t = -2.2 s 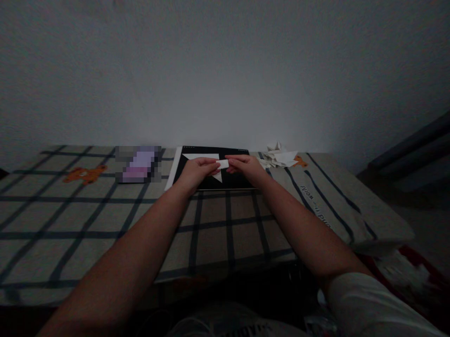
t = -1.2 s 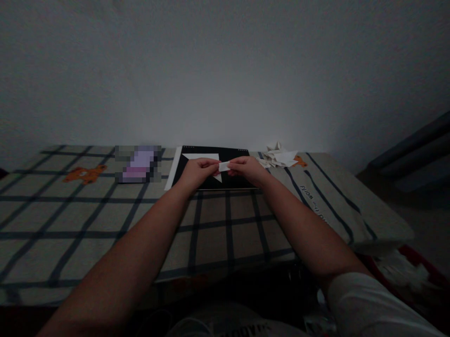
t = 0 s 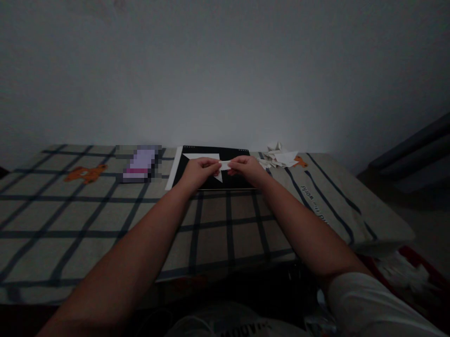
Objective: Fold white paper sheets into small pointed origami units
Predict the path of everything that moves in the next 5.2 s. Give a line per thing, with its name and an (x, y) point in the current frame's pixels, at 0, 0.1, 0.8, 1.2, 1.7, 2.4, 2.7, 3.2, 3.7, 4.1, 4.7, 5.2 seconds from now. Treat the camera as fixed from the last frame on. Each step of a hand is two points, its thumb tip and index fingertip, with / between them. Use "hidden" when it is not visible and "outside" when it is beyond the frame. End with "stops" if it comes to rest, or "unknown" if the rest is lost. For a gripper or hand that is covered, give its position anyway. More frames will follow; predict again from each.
small folded white paper strip: (225, 166) (225, 166) (226, 168) (225, 168) (225, 167) (224, 168) (223, 169) (225, 171) (225, 170) (224, 169) (224, 164) (260, 163)
left hand: (224, 165)/(220, 165) (223, 164)/(220, 165) (221, 169)/(221, 167) (219, 167)/(219, 169) (222, 165)/(219, 168) (220, 166)/(219, 168) (220, 167)/(220, 169) (221, 168)/(220, 170) (222, 165)/(221, 168) (222, 169)/(220, 173) stops
right hand: (225, 165)/(228, 165) (225, 165)/(227, 165) (227, 168)/(228, 169) (226, 168)/(228, 169) (226, 167)/(227, 167) (225, 168)/(226, 168) (224, 168)/(223, 166) (224, 168)/(224, 168) (225, 167)/(227, 169) (226, 167)/(226, 168) (230, 165)/(227, 167) (261, 163)/(263, 163)

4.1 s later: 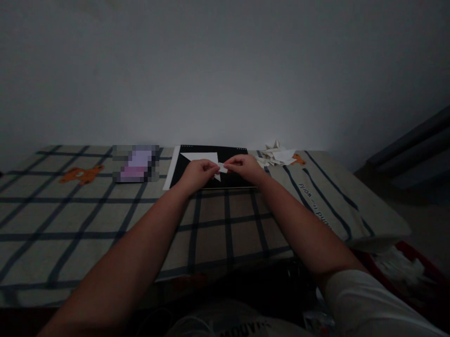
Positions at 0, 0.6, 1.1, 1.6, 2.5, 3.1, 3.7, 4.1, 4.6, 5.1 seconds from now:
small folded white paper strip: (222, 168) (222, 163) (258, 161) (256, 158) (249, 157) hidden hidden hidden hidden hidden
large creased white paper sheet: (208, 157) (208, 157) (208, 157) (208, 157) (208, 157) (208, 157) (211, 162) (215, 164) (214, 165) (220, 163)
left hand: (220, 168)/(218, 172) (221, 163)/(218, 173) (222, 168)/(221, 175) (223, 169)/(221, 176) (220, 166)/(219, 173) (217, 165)/(217, 171) (214, 173)/(213, 166) (212, 172)/(209, 163) (209, 169)/(212, 166) (208, 171)/(214, 166)
right hand: (224, 166)/(224, 167) (228, 164)/(225, 166) (259, 162)/(261, 162) (256, 158)/(256, 156) (253, 158)/(253, 158) (251, 156)/(252, 158) (224, 174)/(221, 170) (221, 186)/(218, 175) (218, 194)/(214, 184) (227, 157)/(224, 161)

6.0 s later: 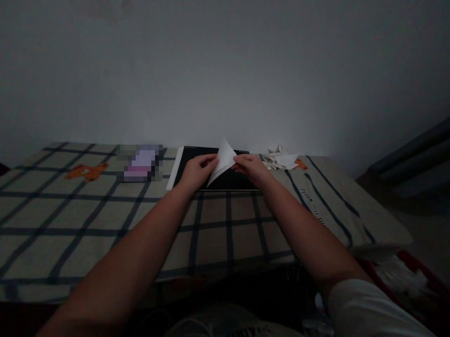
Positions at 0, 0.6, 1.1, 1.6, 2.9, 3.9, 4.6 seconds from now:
large creased white paper sheet: (224, 159) (216, 156) (218, 157) (223, 162) (223, 156) (223, 169) (222, 170)
left hand: (218, 162)/(217, 156) (203, 153)/(204, 156) (204, 156)/(205, 158) (210, 157)/(211, 158) (216, 161)/(218, 163) stops
right hand: (232, 158)/(233, 162) (238, 154)/(241, 160) (239, 161)/(239, 164) (238, 164)/(238, 164) (230, 167)/(229, 165) stops

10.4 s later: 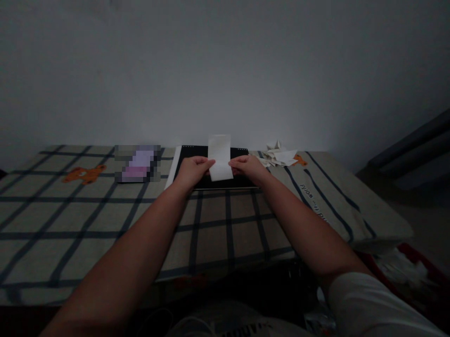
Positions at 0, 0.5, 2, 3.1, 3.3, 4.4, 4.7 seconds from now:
large creased white paper sheet: (220, 158) (222, 155) (223, 149) (219, 153) stops
left hand: (216, 161)/(213, 165) (216, 163)/(214, 164) (217, 166)/(217, 170) (215, 159)/(214, 161) (211, 159)/(210, 159) (207, 156)/(204, 156) (206, 157)/(204, 156)
right hand: (228, 164)/(228, 165) (230, 161)/(230, 162) (229, 162)/(232, 166) (227, 169)/(229, 168) (226, 168)/(229, 167) (235, 163)/(240, 163) (235, 161)/(238, 161)

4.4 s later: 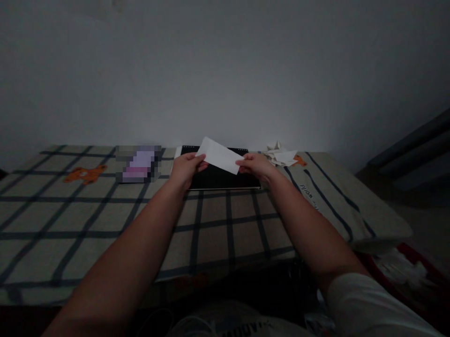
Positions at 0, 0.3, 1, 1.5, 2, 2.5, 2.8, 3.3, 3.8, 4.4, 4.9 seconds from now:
large creased white paper sheet: (220, 155) (221, 155) (223, 157) (223, 158) (222, 160) (219, 153) (219, 160) (223, 164) (223, 175) stops
left hand: (207, 156)/(204, 157) (206, 157)/(205, 157) (210, 158)/(207, 159) (211, 160)/(210, 158) (208, 160)/(209, 158) (215, 158)/(214, 157) (218, 157)/(218, 157) (222, 165)/(223, 169) (223, 178)/(227, 170) (227, 182)/(228, 172) (227, 181)/(227, 171)
right hand: (235, 163)/(241, 163) (235, 161)/(238, 161) (241, 162)/(241, 158) (240, 158)/(242, 159) (239, 156)/(243, 157) (229, 162)/(236, 160) (225, 169)/(225, 168) (231, 159)/(230, 160) (227, 168)/(227, 171) (230, 173)/(228, 174) (229, 165)/(230, 169)

